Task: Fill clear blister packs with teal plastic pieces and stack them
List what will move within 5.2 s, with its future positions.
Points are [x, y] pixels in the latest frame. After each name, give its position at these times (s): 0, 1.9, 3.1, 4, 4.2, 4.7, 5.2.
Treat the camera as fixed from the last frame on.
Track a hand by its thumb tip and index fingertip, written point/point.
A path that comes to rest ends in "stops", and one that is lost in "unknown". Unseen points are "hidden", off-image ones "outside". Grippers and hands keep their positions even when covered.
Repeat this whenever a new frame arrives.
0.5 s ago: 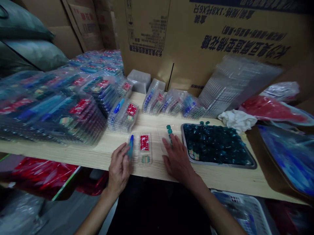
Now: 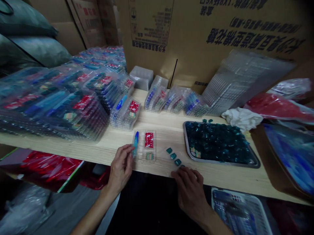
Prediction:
clear blister pack with blue tube and red packet: [145, 146] [142, 153] [52, 105] [62, 106] [62, 108] [48, 109] [62, 106]
clear insert filled with teal pieces: [173, 159] [137, 151] hidden hidden hidden hidden hidden
left hand: [130, 154]/[135, 148] [138, 183]/[130, 160] [56, 133]/[32, 105] [59, 134]/[52, 108] [57, 134]/[52, 111] [72, 137]/[59, 115] unknown
right hand: [180, 185]/[172, 174] [157, 149]/[155, 136] [66, 101]/[71, 97] [91, 96]/[93, 97] [89, 97]/[92, 98] [49, 114]/[54, 104] [50, 111]/[57, 102]

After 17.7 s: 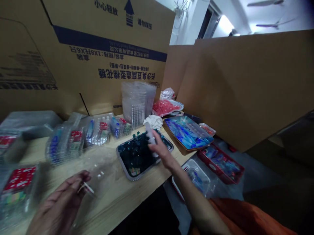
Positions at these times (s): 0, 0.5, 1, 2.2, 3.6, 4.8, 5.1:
small stack of clear plastic inserts: [152, 140] [185, 132] hidden [189, 134] stops
clear plastic blister insert: [93, 187] [88, 188] [80, 205] [106, 187] [132, 163] stops
right hand: [147, 146]/[150, 130] [166, 139]/[171, 131] [111, 181]/[115, 166] [146, 150]/[145, 144] [141, 142]/[140, 140] [145, 149]/[140, 143] [150, 145]/[148, 142]

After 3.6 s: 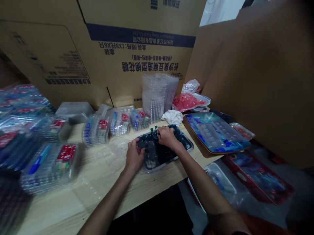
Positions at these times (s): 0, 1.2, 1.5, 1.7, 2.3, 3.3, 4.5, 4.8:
clear plastic blister insert: [150, 153] [149, 156] [150, 154] [152, 152] [149, 153] [130, 183] stops
teal square piece: hidden hidden hidden hidden [169, 133] [127, 165] stops
teal square piece: hidden hidden hidden hidden hidden [135, 168] [122, 166] [125, 166]
left hand: [144, 149]/[141, 139] [144, 144]/[143, 141] [148, 146]/[152, 143] [151, 146]/[155, 142] [144, 148]/[146, 140] [133, 173]/[133, 165] [121, 168]/[123, 163] [131, 170]/[137, 169]
right hand: [160, 135]/[158, 132] [164, 143]/[158, 136] [169, 139]/[166, 136] [168, 139]/[165, 136] [171, 134]/[168, 132] [137, 170]/[135, 164] [153, 153]/[151, 148] [154, 149]/[153, 150]

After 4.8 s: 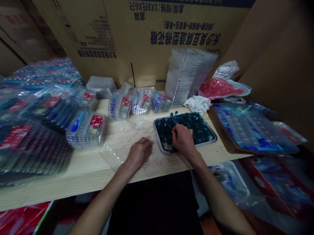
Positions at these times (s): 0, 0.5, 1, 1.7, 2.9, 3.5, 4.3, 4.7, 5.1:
teal square piece: [144, 142] [148, 143] [152, 144] [150, 146] [150, 146] [150, 146] hidden hidden hidden
teal square piece: [173, 131] [156, 145] hidden hidden hidden [152, 152] hidden hidden hidden
teal square piece: hidden hidden hidden [184, 133] [154, 143] hidden hidden hidden [157, 156]
teal square piece: hidden hidden hidden hidden hidden hidden [187, 128] [169, 133] [160, 147]
left hand: [149, 146]/[154, 147] [153, 145]/[154, 140] [152, 152]/[157, 150] [152, 156]/[155, 153] [154, 143]/[152, 141] [152, 155]/[156, 153] [161, 147]/[163, 142] [171, 133]/[168, 131] [161, 149]/[162, 146]
right hand: [173, 132]/[172, 132] [158, 145]/[158, 148] [184, 135]/[183, 132] [187, 135]/[183, 133] [161, 153]/[154, 141] [185, 138]/[182, 127] [187, 128]/[185, 128] [172, 139]/[169, 137] [172, 145]/[169, 143]

